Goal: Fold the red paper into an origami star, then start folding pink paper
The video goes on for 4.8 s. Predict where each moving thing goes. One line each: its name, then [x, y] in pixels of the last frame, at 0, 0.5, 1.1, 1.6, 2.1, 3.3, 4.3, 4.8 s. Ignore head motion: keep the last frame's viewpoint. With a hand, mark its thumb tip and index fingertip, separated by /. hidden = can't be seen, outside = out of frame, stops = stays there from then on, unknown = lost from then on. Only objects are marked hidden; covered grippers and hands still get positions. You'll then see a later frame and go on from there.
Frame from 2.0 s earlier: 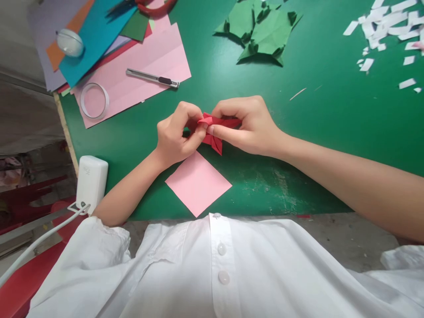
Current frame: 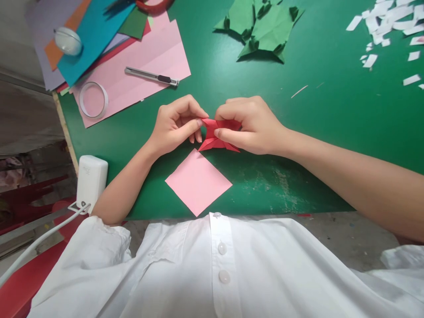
red origami paper: [217, 134] [216, 134] [216, 137] [217, 138] [217, 138] [217, 136] [218, 140] [219, 144]
left hand: [210, 120]/[203, 122] [212, 127]/[205, 123] [214, 128]/[205, 134] [214, 125]/[206, 135] [216, 123]/[204, 134] [205, 113]/[203, 123] [213, 120]/[199, 133] [213, 121]/[195, 133]
right hand: [216, 128]/[230, 132] [217, 129]/[233, 132] [214, 132]/[226, 136] [215, 133]/[223, 138] [210, 128]/[218, 137] [212, 126]/[222, 134] [211, 125]/[226, 137] [216, 128]/[233, 136]

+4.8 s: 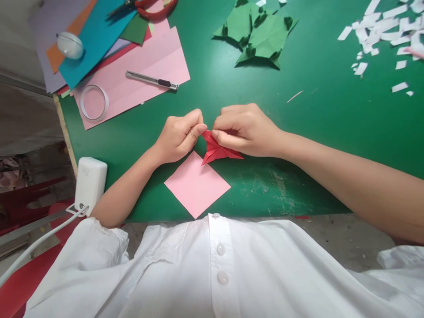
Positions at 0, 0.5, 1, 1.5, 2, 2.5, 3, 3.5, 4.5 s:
red origami paper: [217, 147] [215, 141] [209, 108] [211, 105] [209, 101] [217, 107] [216, 109] [215, 110] [210, 106]
left hand: [211, 125]/[194, 136] [206, 113]/[191, 134] [210, 93]/[195, 116] [213, 103]/[206, 113] [215, 103]/[212, 102] [205, 114]/[204, 119] [204, 123]/[202, 124] [208, 121]/[211, 111] [215, 121]/[213, 126]
right hand: [214, 131]/[231, 139] [211, 126]/[224, 137] [204, 85]/[208, 93] [203, 89]/[221, 99] [213, 95]/[215, 93] [221, 124]/[236, 129] [219, 130]/[224, 129] [229, 113]/[225, 122] [225, 113]/[228, 123]

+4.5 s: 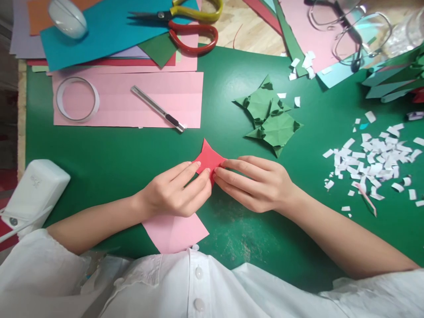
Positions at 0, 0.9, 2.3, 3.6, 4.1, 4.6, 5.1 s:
left hand: [209, 179]/[206, 181] [205, 173]/[205, 180] [203, 174]/[206, 180] [200, 173]/[203, 180] [198, 174]/[206, 178] [200, 174]/[204, 177] [203, 174]/[204, 181]
right hand: [221, 177]/[220, 184] [218, 175]/[217, 179] [219, 175]/[217, 183] [215, 174]/[216, 171] [218, 174]/[218, 168] [216, 174]/[216, 172] [216, 171]/[220, 179]

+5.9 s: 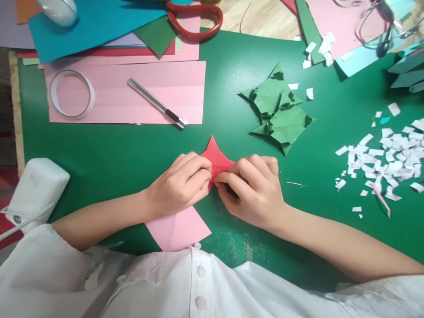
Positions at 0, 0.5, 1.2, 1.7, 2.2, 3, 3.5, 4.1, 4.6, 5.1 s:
left hand: [203, 174]/[205, 182] [205, 175]/[205, 182] [204, 173]/[206, 180] [200, 173]/[205, 168] [216, 183]/[209, 159] [206, 170]/[210, 169] [208, 166]/[207, 170] [208, 169]/[205, 175] [206, 168]/[204, 175] [204, 166]/[204, 175]
right hand: [220, 173]/[220, 179] [219, 173]/[220, 178] [219, 174]/[220, 179] [218, 173]/[219, 157] [230, 172]/[222, 161] [224, 165]/[221, 166] [224, 170]/[220, 172] [221, 173]/[219, 178] stops

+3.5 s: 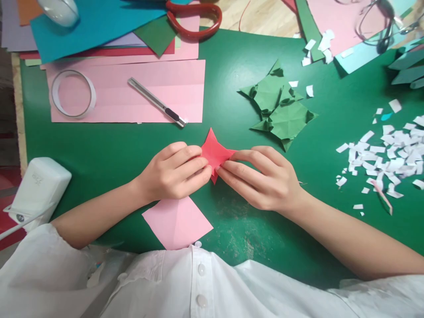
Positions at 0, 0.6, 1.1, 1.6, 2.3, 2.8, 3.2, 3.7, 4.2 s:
left hand: [208, 164]/[207, 168] [208, 167]/[205, 173] [206, 166]/[204, 173] [204, 165]/[204, 174] [205, 165]/[205, 171] [203, 166]/[204, 169] [203, 167]/[202, 169] [203, 168]/[205, 165] [200, 167]/[207, 165]
right hand: [224, 168]/[220, 170] [222, 171]/[219, 176] [220, 171]/[218, 175] [220, 169]/[219, 176] [221, 168]/[220, 176] [221, 168]/[220, 174] [220, 169]/[221, 172] [220, 168]/[226, 162] [225, 167]/[225, 165]

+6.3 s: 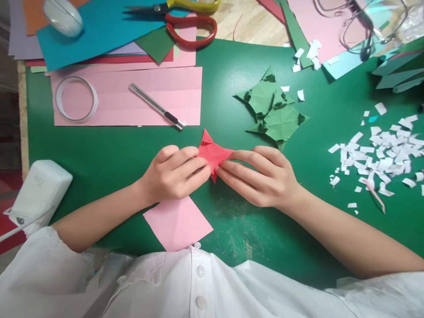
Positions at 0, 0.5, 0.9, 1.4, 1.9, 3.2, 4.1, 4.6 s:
left hand: [204, 164]/[204, 170] [209, 172]/[204, 177] [208, 173]/[208, 174] [205, 165]/[204, 172] [203, 165]/[203, 172] [204, 166]/[204, 174] [201, 168]/[203, 169] [202, 168]/[203, 162]
right hand: [221, 167]/[223, 172] [220, 168]/[224, 174] [219, 169]/[222, 175] [220, 167]/[221, 172] [220, 170]/[222, 174] [219, 170]/[220, 175] [220, 168]/[219, 171] [219, 166]/[220, 152]

